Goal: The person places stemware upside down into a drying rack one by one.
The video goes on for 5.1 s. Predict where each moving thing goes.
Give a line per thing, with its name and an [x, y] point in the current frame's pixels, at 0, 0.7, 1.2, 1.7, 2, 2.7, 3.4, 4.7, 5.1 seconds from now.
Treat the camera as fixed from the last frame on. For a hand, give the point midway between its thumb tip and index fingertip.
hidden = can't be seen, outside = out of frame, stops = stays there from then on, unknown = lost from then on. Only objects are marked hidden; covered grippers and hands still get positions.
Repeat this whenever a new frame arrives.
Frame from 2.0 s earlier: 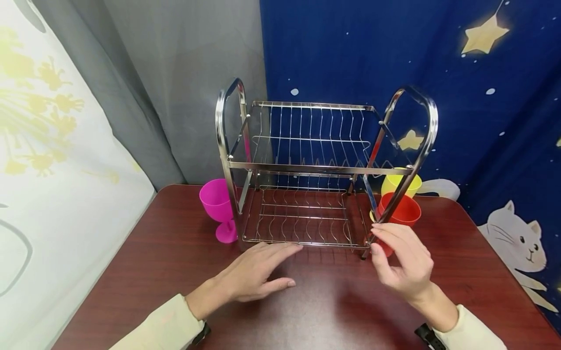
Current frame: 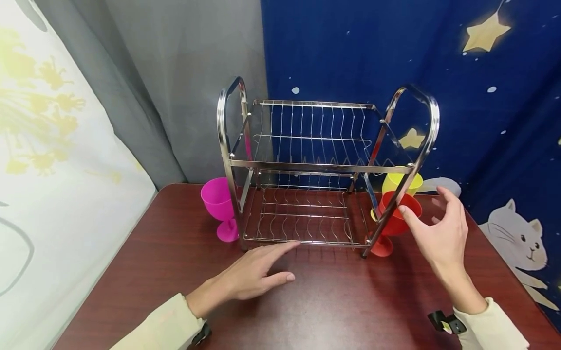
red plastic goblet: [394, 221] [394, 221] [394, 221] [397, 220] [400, 222] [409, 224] [413, 224] [414, 227] [398, 229]
right hand: [418, 197] [411, 203] [406, 208] [403, 210] [406, 209] [413, 209] [421, 209] [423, 220] [403, 231]

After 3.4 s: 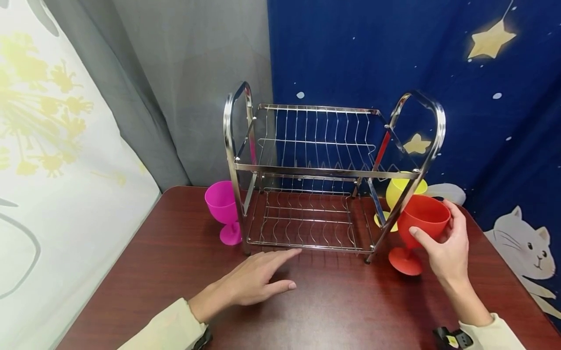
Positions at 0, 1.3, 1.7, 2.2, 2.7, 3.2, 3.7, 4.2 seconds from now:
red plastic goblet: [418, 229] [421, 233] [405, 234] [392, 240] [383, 242] [372, 245] [365, 248] [358, 249]
left hand: [293, 268] [292, 266] [293, 266] [293, 266] [293, 265] [296, 256] [297, 252] [298, 249]
right hand: [426, 215] [428, 226] [408, 237] [390, 238] [377, 242] [362, 246] [350, 252] [338, 255]

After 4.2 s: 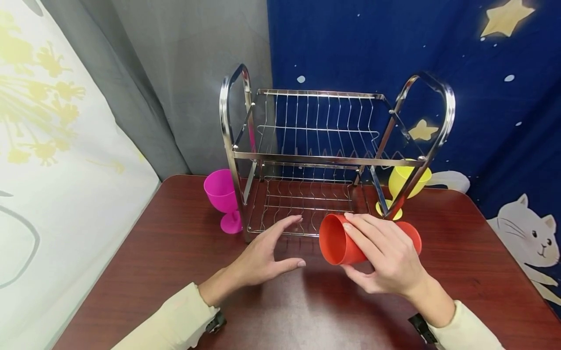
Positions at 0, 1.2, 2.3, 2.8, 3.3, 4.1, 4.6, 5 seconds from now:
red plastic goblet: [360, 240] [344, 246] [338, 245] [337, 244] [333, 238] [326, 227] [322, 221] [323, 220]
left hand: [298, 240] [304, 243] [309, 247] [308, 244] [303, 237] [295, 228] stops
right hand: [339, 246] [316, 254] [309, 253] [308, 253] [309, 257] [314, 253] [323, 239] [331, 228]

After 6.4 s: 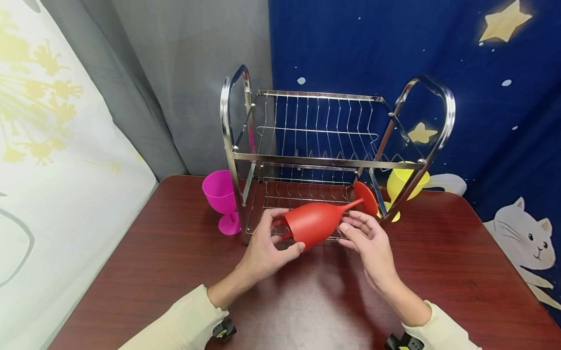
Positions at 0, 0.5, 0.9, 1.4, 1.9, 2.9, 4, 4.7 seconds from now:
red plastic goblet: [325, 218] [327, 219] [330, 221] [332, 222] [333, 222] [337, 219] stops
left hand: [291, 228] [292, 229] [296, 232] [298, 233] [300, 234] [298, 231] [276, 214] [254, 201]

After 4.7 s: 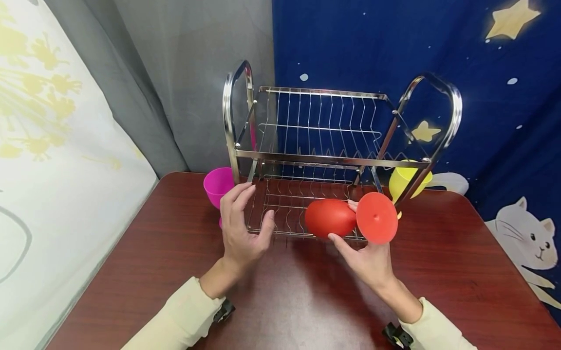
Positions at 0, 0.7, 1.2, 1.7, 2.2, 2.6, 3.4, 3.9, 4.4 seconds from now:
red plastic goblet: [344, 219] [346, 217] [347, 216] [349, 214] [350, 212] [353, 209] [354, 205] stops
left hand: [257, 199] [241, 192] [234, 185] [233, 181] stops
right hand: [335, 221] [338, 219] [340, 217] [341, 216] [344, 215] [346, 212] [348, 207] [346, 204] [344, 202]

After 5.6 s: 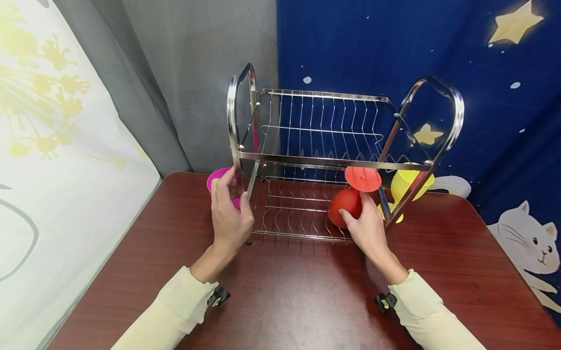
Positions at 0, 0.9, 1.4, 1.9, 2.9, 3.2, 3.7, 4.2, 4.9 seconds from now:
left hand: [234, 181] [235, 181] [234, 181] [233, 183] [252, 198] [267, 201] [277, 206] stops
right hand: [344, 198] [346, 197] [346, 196] [348, 197] [358, 197] [364, 197] [376, 200] [390, 202] [408, 203]

